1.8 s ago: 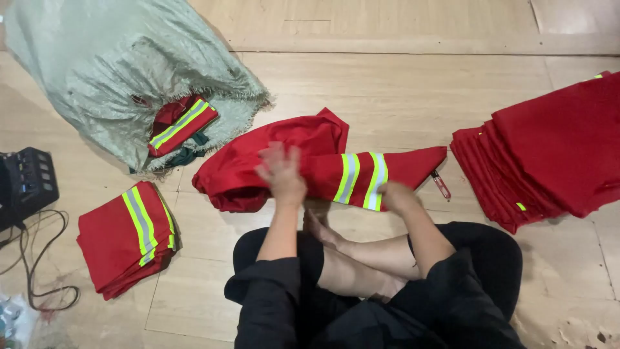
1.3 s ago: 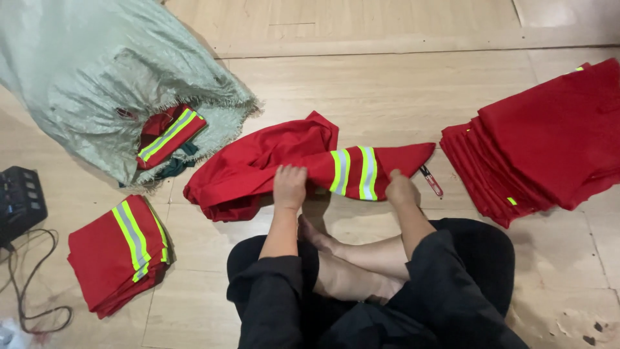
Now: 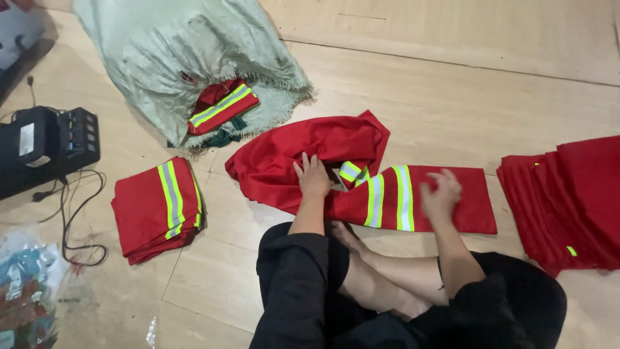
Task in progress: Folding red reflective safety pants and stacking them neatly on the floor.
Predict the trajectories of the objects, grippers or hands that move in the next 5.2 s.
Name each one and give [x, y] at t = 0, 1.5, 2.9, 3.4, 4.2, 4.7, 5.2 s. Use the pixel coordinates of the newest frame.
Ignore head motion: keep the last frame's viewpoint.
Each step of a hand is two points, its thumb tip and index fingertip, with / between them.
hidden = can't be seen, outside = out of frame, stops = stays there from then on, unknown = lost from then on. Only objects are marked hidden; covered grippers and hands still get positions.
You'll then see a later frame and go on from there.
red reflective safety pants: [334, 184] [385, 205] [347, 189] [346, 189] [336, 188] stops
left hand: [323, 176]/[320, 161] [402, 177]/[398, 174] [291, 177]/[297, 173] [299, 184]/[301, 180] [436, 240]/[439, 201] [442, 290]/[449, 282] [444, 290]/[450, 282]
right hand: [424, 185]/[430, 175] [449, 201]/[454, 192] [496, 235]/[489, 235] [473, 234]/[479, 243] [434, 228]/[430, 225] [472, 206]/[475, 208] [465, 203]/[465, 207]

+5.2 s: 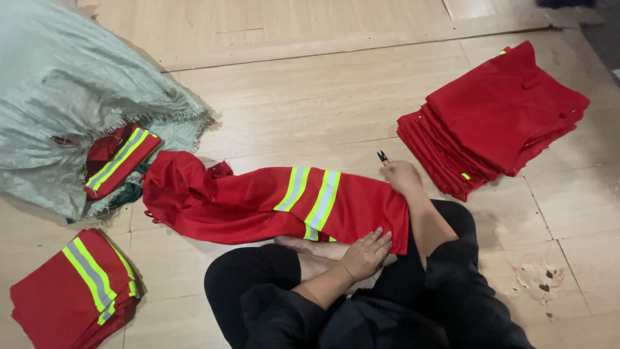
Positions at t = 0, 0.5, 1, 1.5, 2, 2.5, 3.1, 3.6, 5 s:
red reflective safety pants: [266, 204] [259, 202] [259, 206] [267, 207] [314, 201] [311, 196] [326, 165] [324, 165] [277, 174]
left hand: [389, 252]/[391, 242] [333, 190]/[336, 185] [339, 195]/[347, 188] [343, 198]/[332, 191] [304, 189]/[302, 189] [295, 170]/[287, 163] [214, 185]/[222, 190] [244, 158]/[257, 160] [147, 228]/[142, 222]
right hand: [381, 170]/[383, 173] [359, 193]/[358, 161] [346, 196]/[343, 185] [435, 133]/[436, 129] [513, 146]/[509, 143] [346, 178]/[343, 166] [390, 147]/[388, 139] [385, 149]/[384, 141] [347, 164]/[343, 161]

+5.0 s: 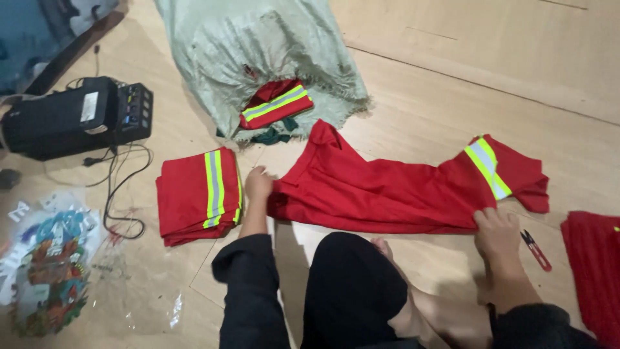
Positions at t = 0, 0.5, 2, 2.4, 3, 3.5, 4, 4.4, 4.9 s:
red reflective safety pants: [402, 194] [414, 199] [416, 177] [422, 175] [415, 206] [416, 208] [413, 208] [426, 211] [415, 191]
left hand: [267, 175]/[264, 167] [322, 174]/[314, 180] [287, 173]/[279, 167] [298, 169]/[292, 170] [313, 173]/[299, 170] [314, 190]/[320, 180] [319, 157]/[315, 149] [341, 159]/[349, 148] [272, 158]/[278, 154]
right hand: [482, 226]/[479, 220] [496, 225]/[495, 225] [485, 218]/[482, 214] [510, 201]/[508, 191] [521, 190]/[523, 199] [530, 198]/[532, 205] [525, 199]/[526, 204] [522, 198]/[521, 195] [546, 198]/[545, 184]

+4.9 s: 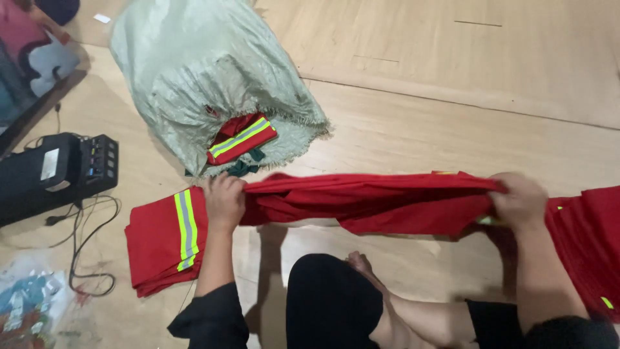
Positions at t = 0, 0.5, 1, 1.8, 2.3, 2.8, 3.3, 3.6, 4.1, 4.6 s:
red reflective safety pants: [378, 202] [375, 201] [387, 195] [387, 204] [393, 205] [395, 205] [393, 205] [398, 203] stops
red-handled thread snips: [494, 241] [494, 241] [494, 241] [494, 241] [494, 241] [494, 241] [494, 241] [486, 228] [484, 225] [492, 200]
left hand: [238, 190]/[243, 186] [230, 176]/[234, 174] [267, 246]/[269, 236] [271, 235]/[254, 238] [274, 214]/[274, 208] [263, 214]/[255, 211] [286, 226]/[286, 223] [303, 222]/[301, 223] [316, 222]/[300, 207] [302, 222]/[303, 222]
right hand: [493, 190]/[490, 178] [504, 184]/[496, 175] [468, 226]/[466, 227] [384, 231]/[390, 215] [365, 237]/[371, 218] [365, 236]/[371, 218] [416, 214]/[422, 213] [475, 208]/[481, 210] [493, 234]/[495, 235] [493, 202]/[497, 194]

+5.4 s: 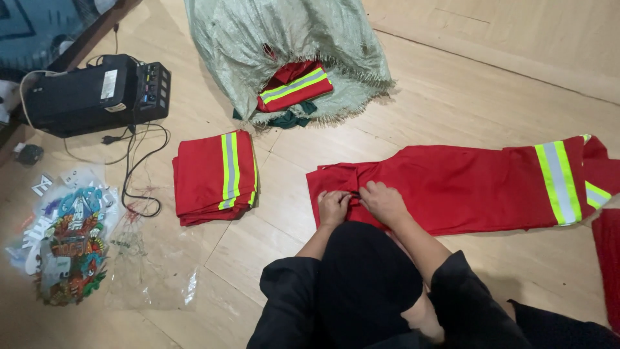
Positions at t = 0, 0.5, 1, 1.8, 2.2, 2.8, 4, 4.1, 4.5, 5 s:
red reflective safety pants: [455, 189] [454, 189] [451, 188] [431, 188] [381, 184] [384, 181] [395, 178] [396, 178] [403, 175] [396, 177]
red-handled thread snips: [356, 196] [356, 189] [365, 181] [548, 246] [551, 263] stops
left hand: [351, 195]/[350, 194] [349, 194]/[349, 194] [340, 189]/[339, 193] [315, 189]/[308, 188] [334, 192]/[315, 172] [338, 198]/[320, 180] stops
right hand: [359, 199]/[363, 192] [365, 192]/[361, 186] [370, 186]/[371, 182] [547, 252]/[553, 252] [563, 207]/[531, 212] [509, 214]/[500, 214] [525, 201]/[532, 204] [533, 199]/[540, 204] [566, 140]/[575, 140] [576, 183]/[592, 192]

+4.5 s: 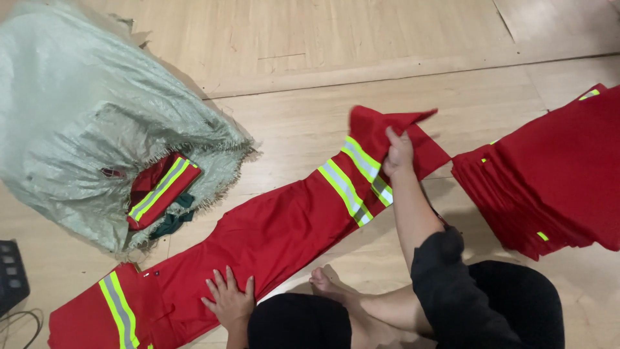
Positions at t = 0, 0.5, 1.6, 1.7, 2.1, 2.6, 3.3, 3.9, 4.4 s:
red reflective safety pants: [291, 223] [288, 225] [324, 227] [325, 229] [330, 230] [334, 229] [325, 232] stops
left hand: [252, 277]/[226, 267] [249, 278]/[224, 268] [242, 290]/[214, 284] [245, 294]/[215, 289] [258, 277]/[244, 262] [273, 243]/[264, 230] [250, 236]/[253, 241] [264, 238]/[266, 231] [281, 266]/[275, 259]
right hand: [388, 131]/[395, 127] [418, 155]/[433, 154] [359, 197]/[374, 176] [364, 200]/[379, 178] [351, 204]/[358, 182] [281, 244]/[265, 225] [280, 261]/[278, 257] [277, 258]/[280, 255] [279, 254]/[281, 252]

